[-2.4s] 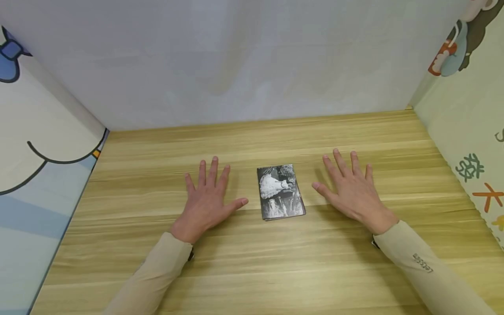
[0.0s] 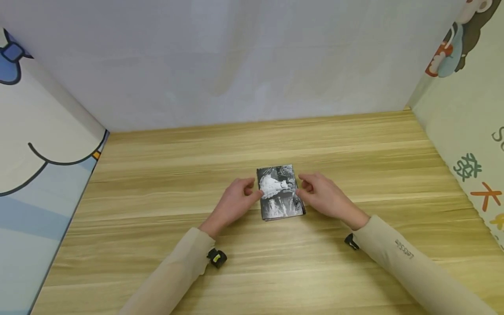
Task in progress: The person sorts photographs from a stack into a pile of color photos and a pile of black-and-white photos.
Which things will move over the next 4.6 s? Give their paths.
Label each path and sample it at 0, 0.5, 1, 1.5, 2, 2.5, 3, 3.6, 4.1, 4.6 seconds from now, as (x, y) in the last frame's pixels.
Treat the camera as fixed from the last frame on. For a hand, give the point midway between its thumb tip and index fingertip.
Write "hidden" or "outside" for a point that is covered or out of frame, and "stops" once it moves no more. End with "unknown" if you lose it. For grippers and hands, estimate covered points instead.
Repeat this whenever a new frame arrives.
black-and-white photo of woman in white dress: (280, 191) (279, 191) (278, 192) (278, 189) (277, 185) (276, 182) (274, 179) (265, 179) (255, 179) (247, 182)
left hand: (255, 183) (257, 185) (258, 186) (257, 184) (255, 182) (253, 180) (250, 179) (242, 179) (233, 181) (225, 183)
right hand: (292, 182) (292, 193) (289, 186) (289, 183) (288, 179) (289, 178) (288, 177) (280, 178) (271, 179) (263, 179)

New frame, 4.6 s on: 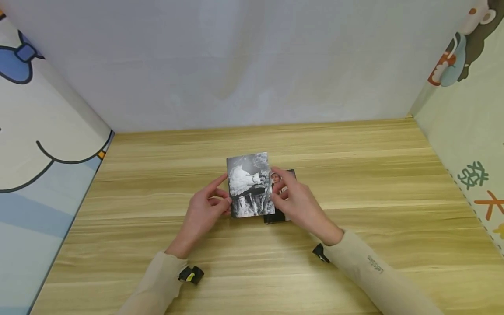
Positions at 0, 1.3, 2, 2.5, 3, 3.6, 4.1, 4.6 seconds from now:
black-and-white photo of woman in white dress: (250, 185) (234, 192) (228, 195) (226, 197) (224, 199) (223, 202) stops
left hand: (229, 185) (212, 187) (207, 190) (206, 192) (204, 194) (204, 197) stops
right hand: (267, 182) (250, 186) (245, 188) (242, 189) (240, 190) (238, 192) stops

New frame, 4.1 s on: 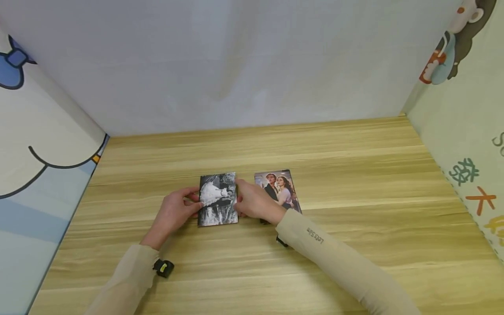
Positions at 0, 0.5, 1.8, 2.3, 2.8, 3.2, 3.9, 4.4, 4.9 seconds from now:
left hand: (201, 194) (201, 196) (210, 186) (228, 188) (242, 189) (251, 190) (249, 180) (250, 183) (253, 184)
right hand: (233, 189) (232, 191) (245, 184) (262, 182) (284, 180) (288, 182) (284, 178) stops

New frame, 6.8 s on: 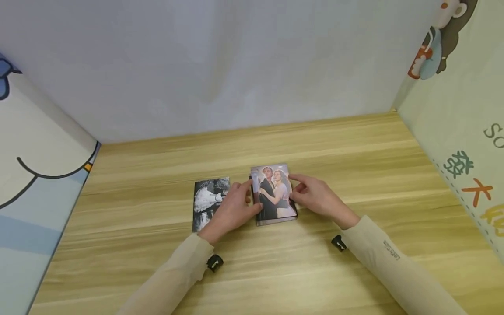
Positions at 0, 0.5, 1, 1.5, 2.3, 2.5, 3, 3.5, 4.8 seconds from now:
color photo of embracing couple: (273, 192) (271, 189) (276, 185) (282, 184) (296, 180) (299, 180) (307, 179) (311, 179) (321, 181)
left hand: (254, 190) (250, 186) (255, 185) (260, 183) (272, 181) (275, 180) (282, 180) (286, 181) (295, 181)
right hand: (285, 183) (285, 183) (289, 180) (296, 178) (309, 174) (314, 174) (320, 175) (324, 175) (332, 176)

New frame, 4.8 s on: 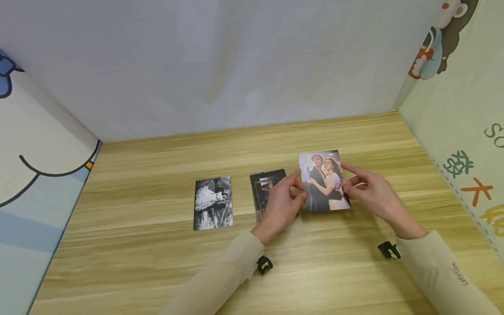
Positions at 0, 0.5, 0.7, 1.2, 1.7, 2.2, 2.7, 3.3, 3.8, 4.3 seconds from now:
left hand: (298, 180) (298, 182) (299, 184) (302, 190) (300, 196) (301, 194) (290, 183) (266, 182) (256, 183) (252, 185)
right hand: (335, 175) (335, 176) (334, 177) (331, 178) (330, 179) (331, 181) (330, 179) (324, 173) (306, 177) (293, 183)

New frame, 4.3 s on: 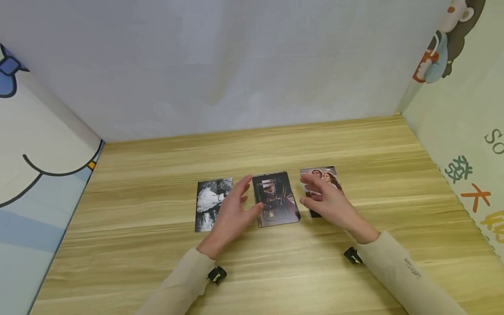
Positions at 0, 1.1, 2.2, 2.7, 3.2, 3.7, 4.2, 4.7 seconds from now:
dark color photo of interior scene: (276, 199) (276, 199) (275, 197) (276, 195) (276, 192) (279, 189) (285, 185) (293, 184)
left hand: (255, 187) (256, 193) (254, 189) (252, 187) (253, 186) (255, 184) (260, 182) (268, 180)
right hand: (296, 185) (287, 190) (289, 188) (290, 187) (291, 182) (294, 180) (300, 177) (307, 176)

